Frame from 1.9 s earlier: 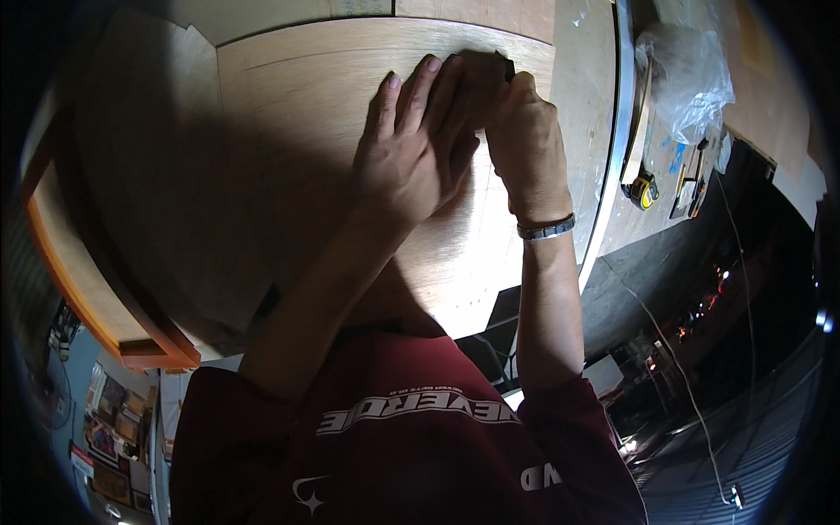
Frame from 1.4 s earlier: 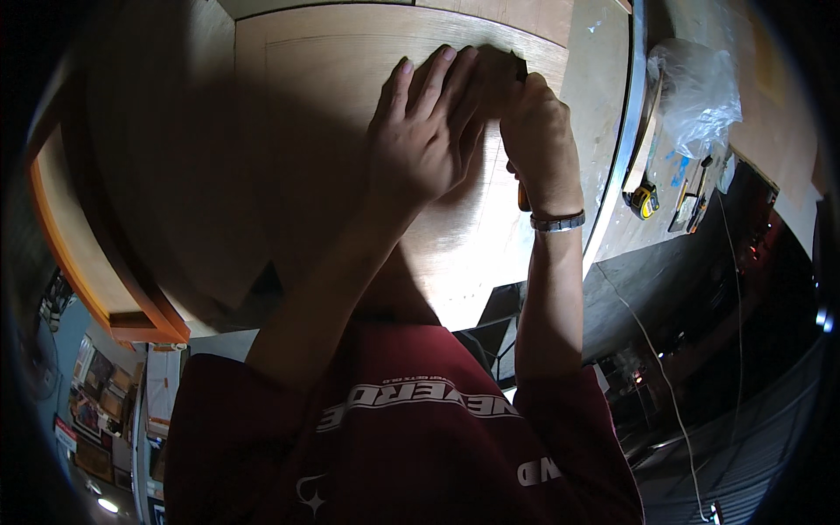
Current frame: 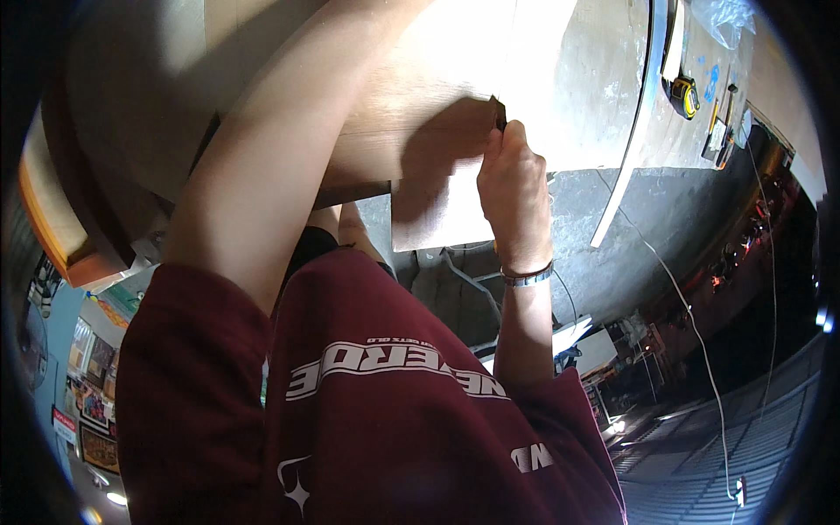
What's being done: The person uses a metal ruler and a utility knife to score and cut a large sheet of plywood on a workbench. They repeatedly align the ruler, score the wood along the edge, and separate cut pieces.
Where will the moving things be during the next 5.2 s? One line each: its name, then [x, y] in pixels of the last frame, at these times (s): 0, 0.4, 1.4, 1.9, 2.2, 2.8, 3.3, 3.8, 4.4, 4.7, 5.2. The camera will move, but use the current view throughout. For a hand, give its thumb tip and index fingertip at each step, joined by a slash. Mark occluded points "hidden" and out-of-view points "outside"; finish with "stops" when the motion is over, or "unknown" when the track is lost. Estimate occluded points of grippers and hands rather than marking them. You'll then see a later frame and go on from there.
yellow and black utility knife: [501, 138] [497, 154] [522, 177] outside outside outside outside [520, 87] [496, 156] [493, 158] outside
right hand: [495, 131]/[501, 150] [491, 150]/[497, 167] [513, 167]/[513, 172] outside outside outside outside [514, 48]/[518, 72] [489, 150]/[495, 165] [486, 156]/[493, 170] outside

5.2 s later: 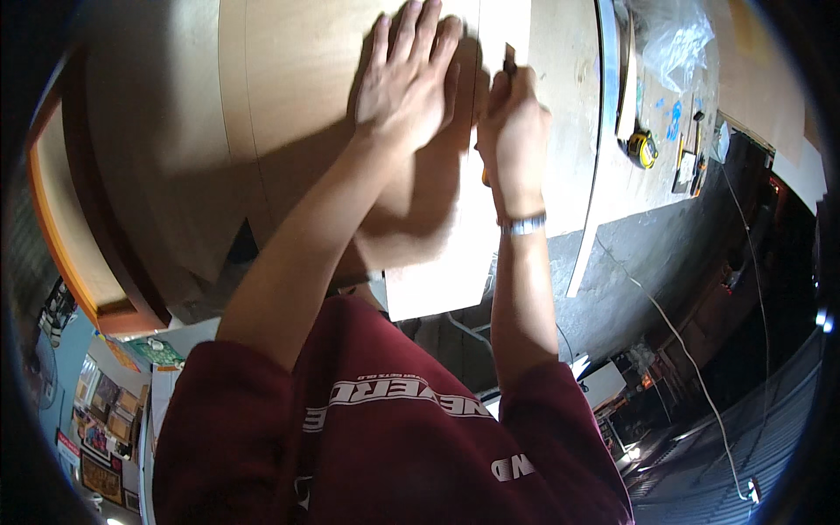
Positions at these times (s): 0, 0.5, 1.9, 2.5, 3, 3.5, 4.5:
yellow and black utility knife: [503, 94] [492, 40] [483, 155] [468, 235] [479, 244] [490, 46] [497, 60]
left hand: [446, 66]/[454, 20] [459, 75]/[451, 35] [459, 64]/[449, 14] [447, 37]/outside [445, 39]/outside [454, 74]/[452, 34] [456, 67]/[457, 27]
right hand: [502, 78]/[504, 95] [484, 26]/[489, 37] [477, 137]/[481, 149] [461, 233]/[468, 242] [471, 236]/[474, 249] [483, 29]/[488, 40] [484, 22]/[486, 37]

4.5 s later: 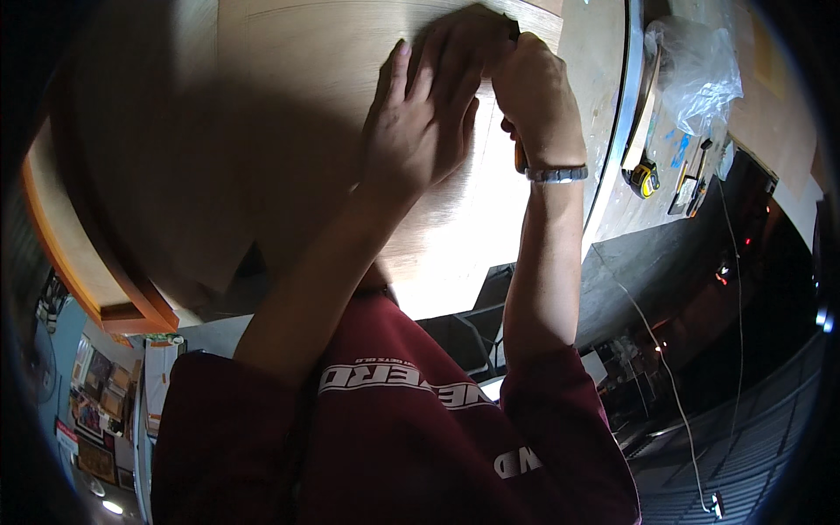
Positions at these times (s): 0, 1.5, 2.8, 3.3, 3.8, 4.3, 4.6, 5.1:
thin plywood panel with marked lines: [377, 115] [377, 115] [332, 111] [348, 223] [390, 162] [403, 178] [369, 337] [340, 124]
yellow and black utility knife: [517, 92] [466, 259] [452, 263] [559, 307] [589, 352] [605, 360] [576, 340] [515, 271]
left hand: [474, 99]/[481, 55] [466, 64]/[472, 22] [438, 30]/outside outside [404, 424]/[424, 424] [412, 425]/[434, 427] outside [482, 2]/outside
right hand: [510, 50]/[508, 64] [459, 255]/[463, 264] [437, 252]/[459, 250] [599, 304]/[579, 270] [582, 359]/[591, 327] [598, 371]/[609, 335] [637, 324]/[614, 301] [511, 267]/[521, 262]

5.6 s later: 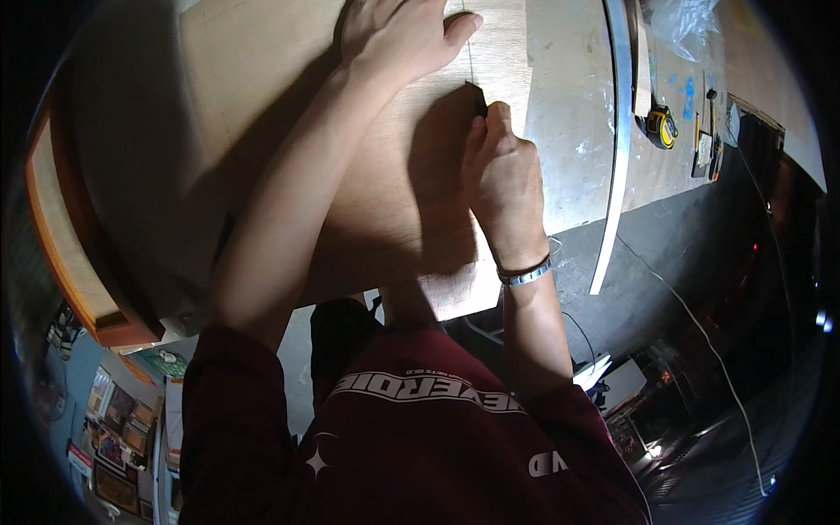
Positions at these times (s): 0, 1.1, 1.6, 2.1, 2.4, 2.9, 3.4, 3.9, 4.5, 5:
yellow and black utility knife: [483, 125] [488, 177] [514, 149] [477, 17] [482, 30] [484, 35] [495, 63] [485, 178] [482, 238] [494, 266]
left hand: [463, 13]/outside [474, 5]/outside outside outside outside outside outside outside outside outside
right hand: [478, 120]/[486, 126] [484, 175]/[491, 188] [503, 144]/[509, 159] outside/[474, 4] outside/[475, 7] outside/[475, 10] [475, 24]/[474, 43] [481, 180]/[490, 193] [477, 244]/[487, 249] [482, 258]/[492, 254]

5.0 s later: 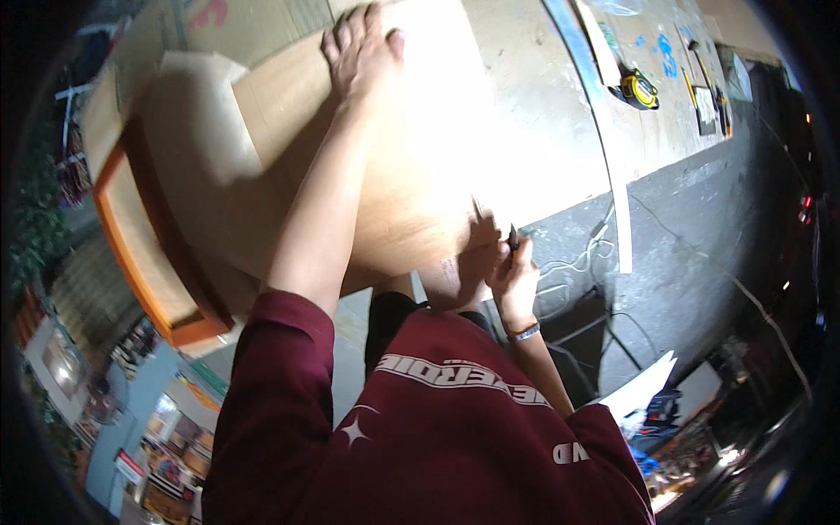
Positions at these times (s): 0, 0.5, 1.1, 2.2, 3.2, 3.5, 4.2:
thin plywood panel with marked lines: [374, 151] [335, 138] [345, 164] [273, 164] [367, 160] stops
yellow and black utility knife: [512, 249] [520, 264] [601, 258] [622, 251] [450, 84] [446, 73] [446, 73]
left hand: [402, 34]/[371, 4] [326, 8]/[324, 12] [425, 426]/[451, 419] [156, 419]/[110, 386] [405, 103]/[395, 48] [405, 119]/[400, 53] [412, 121]/[401, 54]
right hand: [499, 243]/[509, 239] [519, 240]/[530, 239] [591, 244]/[590, 190] [677, 216]/[653, 181] [443, 79]/[455, 80] [442, 71]/[451, 78] [441, 72]/[449, 76]

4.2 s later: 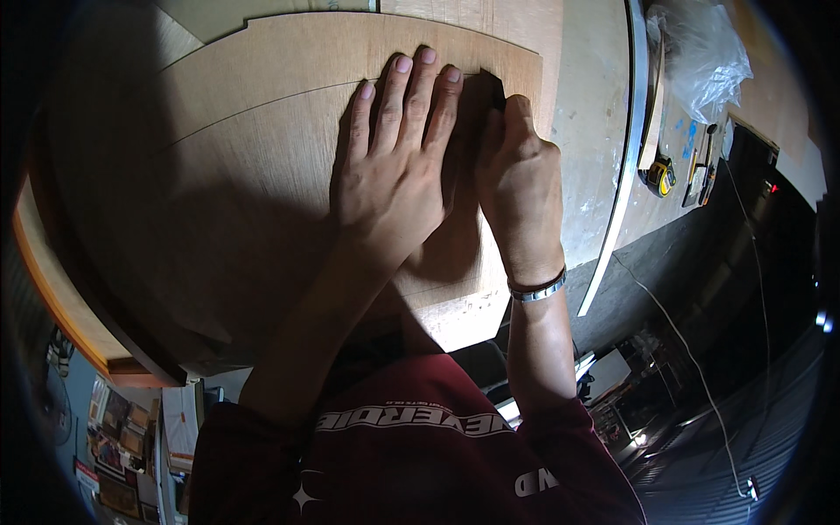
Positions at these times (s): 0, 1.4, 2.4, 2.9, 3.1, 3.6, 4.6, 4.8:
yellow and black utility knife: [499, 115] [503, 185] [487, 275] [484, 282] [518, 292] [499, 108] stops
left hand: [428, 162]/[452, 71] [462, 129]/[451, 54] [457, 97]/[447, 32] [458, 94]/[444, 30] [466, 100]/[456, 37] [440, 140]/[470, 71] [455, 136]/[471, 74] [462, 132]/[469, 77]
right hand: [495, 114]/[499, 119] [496, 174]/[501, 176] [481, 279]/[488, 287] [477, 286]/[486, 296] [507, 293]/[509, 299] [494, 95]/[499, 111] [496, 107]/[499, 111] [492, 107]/[498, 117]

